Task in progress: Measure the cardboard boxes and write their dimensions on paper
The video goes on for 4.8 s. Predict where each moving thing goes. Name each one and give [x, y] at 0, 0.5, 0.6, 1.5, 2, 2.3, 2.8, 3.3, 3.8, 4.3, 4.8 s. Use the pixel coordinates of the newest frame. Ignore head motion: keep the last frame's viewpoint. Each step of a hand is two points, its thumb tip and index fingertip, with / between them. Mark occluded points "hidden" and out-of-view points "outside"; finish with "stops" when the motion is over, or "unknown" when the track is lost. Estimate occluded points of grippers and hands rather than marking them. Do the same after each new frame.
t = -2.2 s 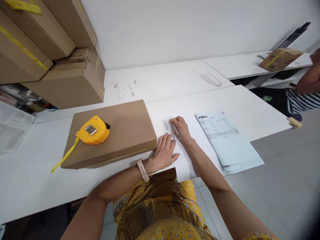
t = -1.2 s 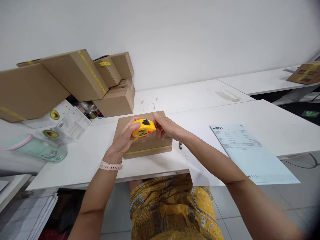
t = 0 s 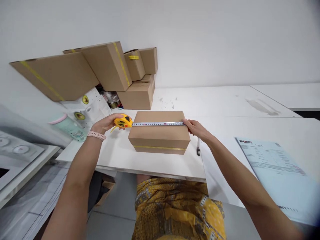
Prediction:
yellow tape measure: [123, 122] [124, 119] [124, 119] [125, 131] [127, 131] [127, 131] [128, 132] [136, 155] [153, 185] [162, 187] [167, 191]
cardboard box with yellow tape stripe: [159, 131] [156, 129] [156, 129] [168, 131] [169, 135] stops
left hand: [124, 117]/[130, 120] [124, 113]/[128, 115] [124, 114]/[129, 115] [127, 124]/[132, 126] [128, 125]/[132, 127] [129, 127]/[134, 127] [136, 136]/[141, 133] [149, 148]/[152, 148] [157, 174]/[159, 168] [166, 174]/[170, 173] [170, 176]/[175, 173]
right hand: [182, 119]/[186, 129] [179, 120]/[180, 126] [179, 119]/[181, 116] [187, 117]/[184, 116] [187, 118]/[184, 116] [187, 118]/[184, 117] [187, 119]/[185, 117] [194, 109]/[186, 109] [183, 124]/[177, 116] [163, 115]/[166, 121] [165, 117]/[167, 121]

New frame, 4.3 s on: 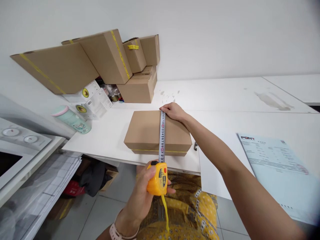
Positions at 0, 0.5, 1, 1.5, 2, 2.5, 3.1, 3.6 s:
yellow tape measure: [158, 178] [162, 181] [154, 179] [121, 165] [125, 156] [159, 182] [163, 184] [156, 181]
cardboard box with yellow tape stripe: [158, 132] [158, 132] [158, 132] [160, 131] [164, 128] [164, 126] [164, 122] [164, 123]
left hand: [155, 166]/[162, 166] [159, 169]/[166, 166] [149, 170]/[158, 166] [114, 162]/[121, 152] [125, 158]/[129, 140] [158, 183]/[162, 165] [160, 183]/[165, 167] [153, 181]/[161, 166]
right hand: [160, 109]/[164, 115] [162, 111]/[164, 115] [166, 100]/[164, 104] [194, 139]/[186, 125] [185, 113]/[186, 111] [186, 110]/[177, 98] [185, 109]/[174, 102] [184, 110]/[174, 104]

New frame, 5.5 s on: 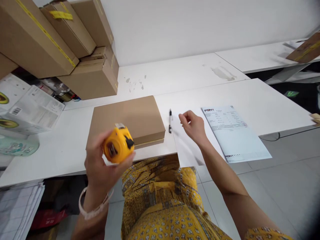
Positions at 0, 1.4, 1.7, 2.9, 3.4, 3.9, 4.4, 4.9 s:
yellow tape measure: [118, 145] [113, 123] stops
black and clear pen: [170, 121] [188, 114] [190, 112] [185, 111] stops
right hand: [180, 116]/[181, 122] [180, 106]/[176, 110] [177, 110]/[178, 113] [173, 117]/[176, 120] stops

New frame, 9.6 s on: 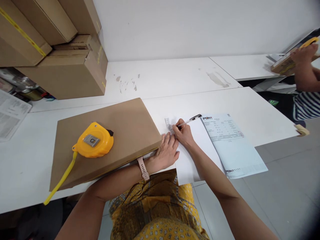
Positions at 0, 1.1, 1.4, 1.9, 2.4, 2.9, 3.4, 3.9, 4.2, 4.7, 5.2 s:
yellow tape measure: [94, 141] [101, 129] [124, 174] [99, 190] [3, 167] [27, 159] [30, 158] [29, 159] [30, 159] [24, 160] [146, 190]
black and clear pen: [187, 121] [176, 137] stops
left hand: [179, 151]/[177, 139] [114, 136]/[93, 117] [137, 204]/[126, 162] [96, 231]/[93, 176] outside/[24, 161] [4, 163]/[43, 145] [0, 166]/[43, 145] [3, 163]/[42, 143] outside/[41, 138] outside/[30, 145] [122, 236]/[134, 198]
right hand: [173, 126]/[176, 129] [187, 119]/[181, 113] [157, 189]/[146, 180] [124, 201]/[140, 187] [145, 110]/[154, 121] [137, 115]/[146, 124] [136, 116]/[144, 125] [135, 117]/[142, 125] [135, 115]/[137, 123] [135, 116]/[148, 123] [90, 103]/[109, 107]

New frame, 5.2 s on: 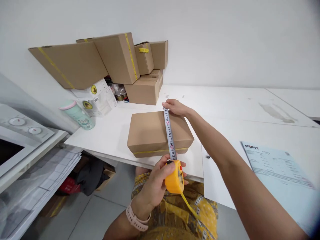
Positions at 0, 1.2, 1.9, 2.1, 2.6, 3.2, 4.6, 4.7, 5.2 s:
yellow tape measure: [174, 177] [146, 180] [132, 143] [139, 133] [170, 157] [170, 158] [167, 191] [167, 194] [179, 182]
cardboard box with yellow tape stripe: [159, 133] [159, 133] [169, 127] [171, 122] [170, 113] [171, 113] [166, 121] stops
left hand: [175, 166]/[178, 161] [143, 170]/[148, 159] [132, 135]/[135, 131] [138, 126]/[140, 124] [175, 151]/[177, 146] [175, 152]/[176, 147] unknown
right hand: [161, 104]/[169, 109] [174, 104]/[171, 108] [194, 123]/[196, 119] [194, 103]/[196, 108] [192, 96]/[188, 95] [189, 97]/[179, 95] [230, 137]/[207, 127] [253, 149]/[223, 137] [197, 177]/[191, 169]

